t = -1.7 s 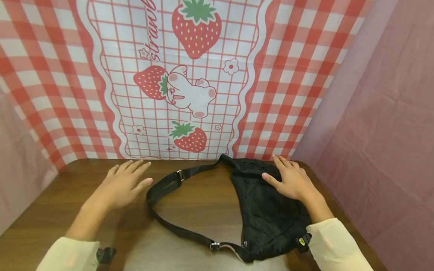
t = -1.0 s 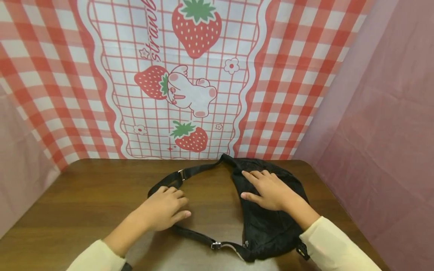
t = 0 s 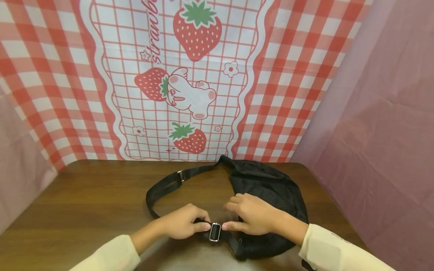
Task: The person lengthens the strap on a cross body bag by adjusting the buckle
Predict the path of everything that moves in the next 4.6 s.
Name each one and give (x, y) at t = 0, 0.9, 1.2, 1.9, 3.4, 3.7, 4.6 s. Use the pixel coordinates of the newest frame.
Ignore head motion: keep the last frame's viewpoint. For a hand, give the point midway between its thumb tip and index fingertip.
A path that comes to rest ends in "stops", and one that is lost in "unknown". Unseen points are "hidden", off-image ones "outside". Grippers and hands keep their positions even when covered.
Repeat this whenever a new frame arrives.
black crossbody bag: (266, 194) (260, 217) (261, 216) (258, 216) (253, 216) stops
left hand: (215, 228) (223, 190) (226, 186) (224, 183) (220, 188) (219, 185) (216, 187)
right hand: (227, 217) (230, 195) (227, 186) (227, 183) (225, 187) (226, 185) (231, 177)

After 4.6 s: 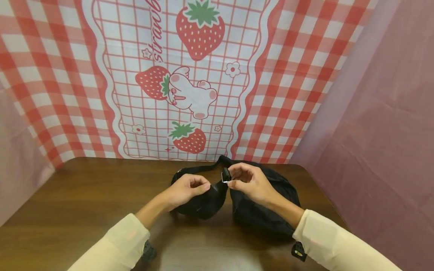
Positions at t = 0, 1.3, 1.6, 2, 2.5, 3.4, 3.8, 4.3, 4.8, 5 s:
left hand: (216, 187) (215, 181) (216, 180) (218, 177) (222, 175) (213, 165) (203, 160) (210, 165) (214, 169) (215, 172)
right hand: (231, 178) (228, 176) (225, 177) (224, 181) (225, 178) (229, 184) (228, 197) (221, 175) (215, 171) (216, 174)

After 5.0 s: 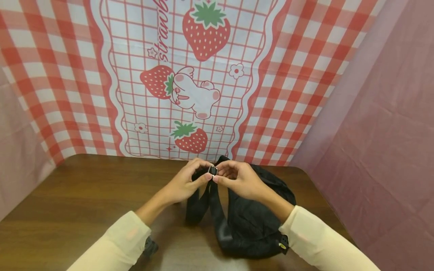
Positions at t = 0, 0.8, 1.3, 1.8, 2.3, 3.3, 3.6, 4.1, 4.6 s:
black crossbody bag: (251, 215) (250, 218) (250, 218) (250, 218) (250, 217) (250, 216) (251, 218) (251, 224) (251, 227)
left hand: (217, 172) (205, 183) (205, 180) (206, 178) (209, 174) (215, 169) (215, 168) (215, 165) (213, 163)
right hand: (218, 174) (217, 182) (217, 180) (217, 178) (217, 176) (219, 176) (217, 183) (214, 193) (215, 195)

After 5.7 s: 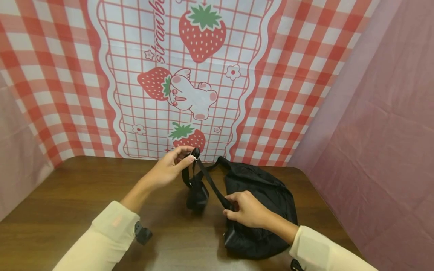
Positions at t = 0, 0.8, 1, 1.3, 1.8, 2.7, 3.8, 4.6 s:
black crossbody bag: (261, 193) (260, 192) (250, 226) (250, 219) (247, 215) stops
left hand: (199, 153) (194, 150) (198, 153) (201, 156) (206, 162) (208, 167) (200, 170) (201, 169)
right hand: (227, 205) (224, 210) (221, 198) (216, 179) (211, 166) (210, 169) stops

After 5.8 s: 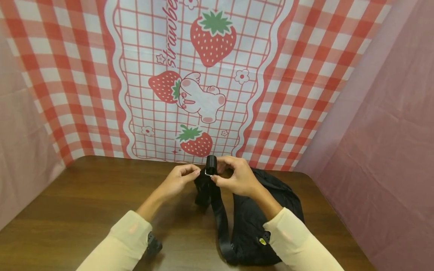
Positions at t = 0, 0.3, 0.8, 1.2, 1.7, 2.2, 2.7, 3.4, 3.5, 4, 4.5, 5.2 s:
left hand: (206, 172) (208, 168) (208, 168) (212, 159) (214, 163) (214, 161) (212, 159) (203, 153) (202, 153) (207, 158) (212, 162) (208, 168)
right hand: (216, 170) (214, 173) (218, 171) (217, 168) (215, 170) (214, 175) (218, 176) (227, 199) (228, 202) (223, 185) (216, 167) (220, 167)

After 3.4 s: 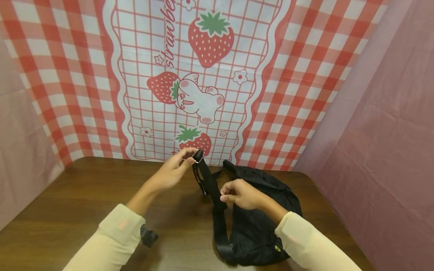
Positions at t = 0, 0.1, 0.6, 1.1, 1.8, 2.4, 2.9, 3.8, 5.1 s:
left hand: (202, 154) (201, 154) (205, 158) (211, 162) (206, 168) (208, 164) (208, 166) (208, 167) (211, 159)
right hand: (225, 199) (227, 202) (222, 185) (215, 167) (218, 167) (214, 167) (216, 167) (216, 163) (214, 166)

